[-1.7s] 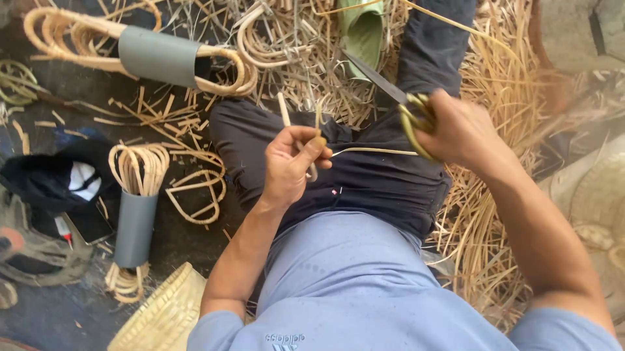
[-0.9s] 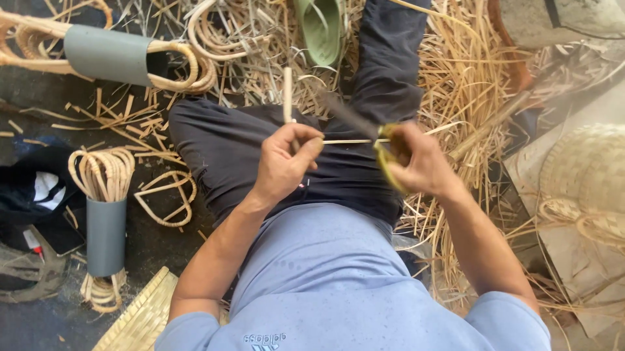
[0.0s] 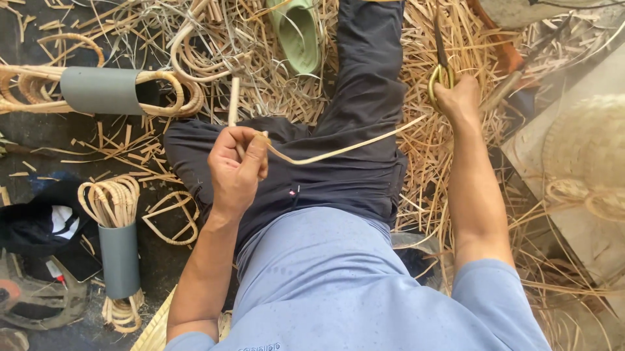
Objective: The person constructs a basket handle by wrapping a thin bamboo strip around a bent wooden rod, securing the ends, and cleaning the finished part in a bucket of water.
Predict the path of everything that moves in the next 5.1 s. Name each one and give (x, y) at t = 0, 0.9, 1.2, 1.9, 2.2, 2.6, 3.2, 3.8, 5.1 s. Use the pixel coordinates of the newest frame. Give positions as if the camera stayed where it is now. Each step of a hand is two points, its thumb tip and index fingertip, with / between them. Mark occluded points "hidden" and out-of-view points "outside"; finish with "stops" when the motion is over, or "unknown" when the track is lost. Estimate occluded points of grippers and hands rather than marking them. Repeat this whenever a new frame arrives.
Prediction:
scissors with olive-green handles: (442, 64) (464, 77) stops
bent U-shaped wooden rod: (235, 132) (323, 149) (332, 162) (340, 159) (343, 161) (344, 162) (347, 145) (347, 137) (352, 156)
thin flexible bamboo strip: (337, 153) (438, 150) (397, 161) (392, 162) (385, 161) (383, 164) (400, 142) (381, 140) (389, 162)
left hand: (263, 138)/(260, 140) (324, 149)/(325, 141) (332, 166)/(327, 157) (343, 166)/(342, 147) (346, 168)/(347, 149) (347, 167)/(350, 144) (345, 151)/(343, 140) (341, 145)/(340, 137) (350, 159)/(349, 153)
right hand: (433, 89)/(446, 89) (437, 137)/(440, 133) (382, 162)/(379, 152) (384, 164)/(379, 156) (384, 164)/(379, 155) (385, 168)/(378, 159) (404, 147)/(406, 138) (374, 147)/(372, 135) (351, 143)/(355, 141)

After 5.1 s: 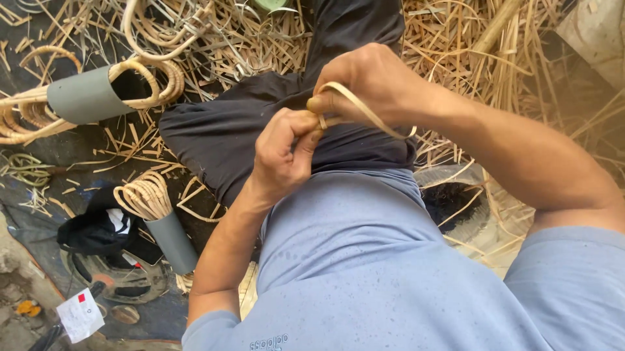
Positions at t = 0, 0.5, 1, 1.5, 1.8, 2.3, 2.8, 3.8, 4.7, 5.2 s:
scissors with olive-green handles: outside outside outside outside outside outside outside (439, 41) outside outside
bent U-shaped wooden rod: (318, 123) (325, 123) (320, 123) (308, 116) (282, 94) (293, 103) (282, 105) (268, 93) (242, 105) (263, 106)
thin flexible bamboo strip: (369, 113) (385, 89) (380, 97) (361, 121) (342, 157) (346, 168) (315, 139) (330, 168) (324, 166) (351, 136)
left hand: (319, 126)/(313, 121) (325, 128)/(322, 117) (325, 129)/(320, 119) (307, 123)/(300, 110) (278, 107)/(269, 92) (309, 124)/(306, 112) (282, 125)/(288, 116) (290, 103)/(296, 97) (268, 117)/(265, 111) (269, 119)/(260, 100)
right hand: (314, 105)/(320, 99) (321, 115)/(327, 122) (333, 106)/(335, 102) (322, 118)/(325, 105) (340, 159)/(323, 146) (337, 149)/(316, 138) (323, 122)/(318, 118) (429, 65)/(447, 44) (428, 10)/(447, 3) (317, 118)/(312, 103)

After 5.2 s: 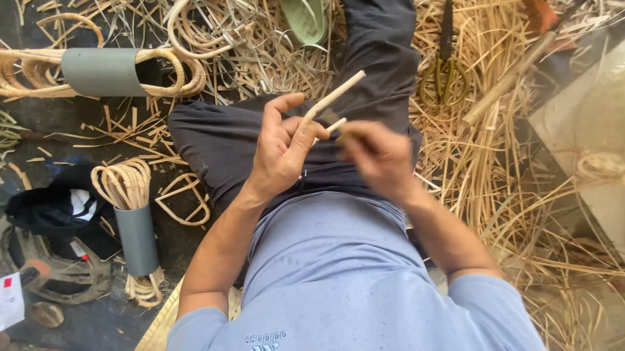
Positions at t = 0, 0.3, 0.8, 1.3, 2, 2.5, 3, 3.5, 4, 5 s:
bent U-shaped wooden rod: (309, 117) (332, 125) (339, 127) (351, 129) (353, 131) (349, 121) (341, 109) (340, 107) (344, 111) (360, 127)
thin flexible bamboo strip: (376, 161) (418, 113) (394, 120) (387, 124) (388, 127) (410, 141) (356, 143) (361, 157) (357, 133) (404, 126)
left hand: (312, 129)/(307, 111) (331, 134)/(333, 118) (335, 135)/(328, 107) (346, 136)/(350, 118) (351, 135)/(350, 123) (342, 127)/(338, 117) (334, 116)/(334, 106) (334, 113)/(332, 108) (341, 116)/(339, 112) (359, 130)/(358, 123)
right hand: (349, 139)/(349, 125) (402, 110)/(401, 100) (384, 124)/(378, 111) (378, 131)/(375, 119) (379, 134)/(373, 123) (393, 133)/(386, 125) (354, 145)/(353, 145) (369, 151)/(363, 148) (359, 139)/(354, 126) (347, 121)/(351, 129)

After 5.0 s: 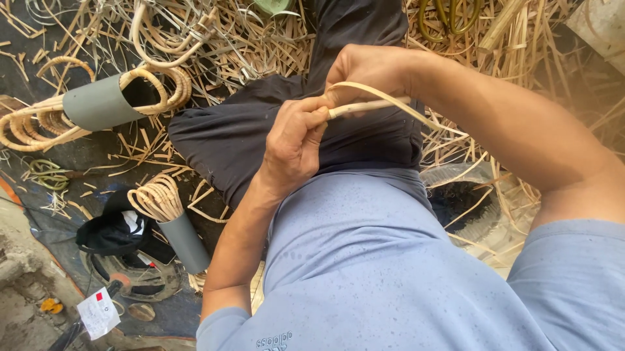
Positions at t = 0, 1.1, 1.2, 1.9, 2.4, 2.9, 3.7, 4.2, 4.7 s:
bent U-shaped wooden rod: (327, 114) (313, 98) (315, 103) (331, 117) (322, 105) (315, 98) (329, 119) (335, 123) (323, 101)
thin flexible bamboo strip: (383, 96) (353, 116) (352, 118) (382, 86) (373, 104) (380, 87) (354, 113) (371, 112) (385, 103)
left hand: (329, 117)/(324, 112) (309, 105)/(309, 101) (313, 108)/(311, 104) (328, 122)/(324, 114) (315, 110)/(317, 99) (312, 105)/(313, 96) (328, 129)/(318, 126) (333, 127)/(331, 116) (316, 108)/(319, 99)
right hand: (323, 105)/(332, 112) (320, 130)/(314, 124) (325, 127)/(318, 121) (324, 101)/(331, 110) (422, 52)/(430, 40) (324, 129)/(317, 117) (327, 105)/(331, 100) (329, 109)/(340, 117) (431, 61)/(426, 78)

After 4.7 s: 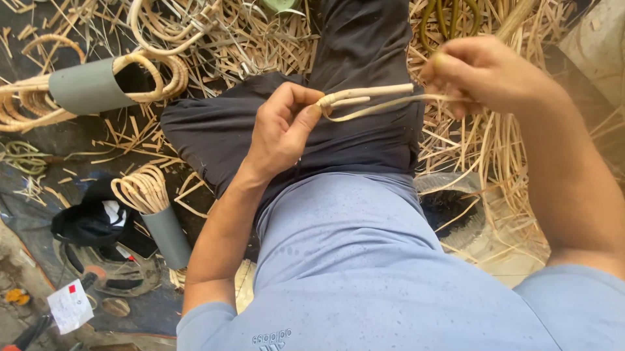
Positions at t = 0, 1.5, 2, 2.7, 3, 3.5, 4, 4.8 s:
bent U-shaped wooden rod: (325, 100) (340, 122) (322, 98) (321, 96) (328, 116) (336, 122) (320, 103) (323, 102)
thin flexible bamboo strip: (386, 104) (401, 106) (388, 94) (357, 117) (366, 144) (394, 106) (383, 56) (360, 175)
left hand: (318, 107)/(321, 98) (338, 124)/(338, 114) (316, 102)/(320, 95) (315, 100)/(318, 94) (333, 123)/(332, 111) (334, 125)/(332, 115) (313, 109)/(316, 99) (322, 105)/(327, 96)
right hand: (431, 66)/(425, 82) (332, 104)/(342, 115) (452, 48)/(470, 45) (322, 123)/(312, 121) (331, 107)/(333, 104) (334, 103)/(340, 110) (427, 52)/(412, 56) (325, 121)/(322, 114)

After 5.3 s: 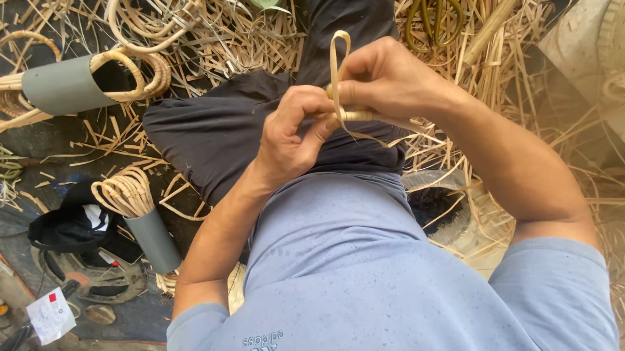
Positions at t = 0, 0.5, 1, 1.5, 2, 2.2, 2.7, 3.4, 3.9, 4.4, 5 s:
bent U-shaped wooden rod: (338, 116) (325, 94) (317, 86) (333, 99) (341, 113) (341, 113) (338, 94) (329, 93) (325, 126) (340, 109) (349, 110)
thin flexible bamboo strip: (337, 93) (322, 83) (376, 120) (346, 160) (329, 115) (333, 113) (337, 101) (343, 140) (416, 36) (309, 148) (316, 148)
left hand: (336, 119)/(331, 109) (319, 97)/(318, 87) (308, 94)/(313, 85) (328, 105)/(334, 96) (335, 121)/(327, 113) (336, 118)/(334, 106) (329, 98)/(328, 92) (321, 102)/(321, 94) (331, 119)/(336, 112) (336, 123)/(336, 106) (349, 116)/(345, 105)
right hand: (333, 93)/(340, 100) (351, 117)/(379, 84) (451, 90)/(451, 88) (342, 122)/(336, 113) (335, 93)/(345, 88) (336, 94)/(343, 97) (361, 143)/(375, 122) (379, 122)/(370, 110) (340, 121)/(344, 113) (339, 94)/(349, 83) (340, 93)/(354, 85)

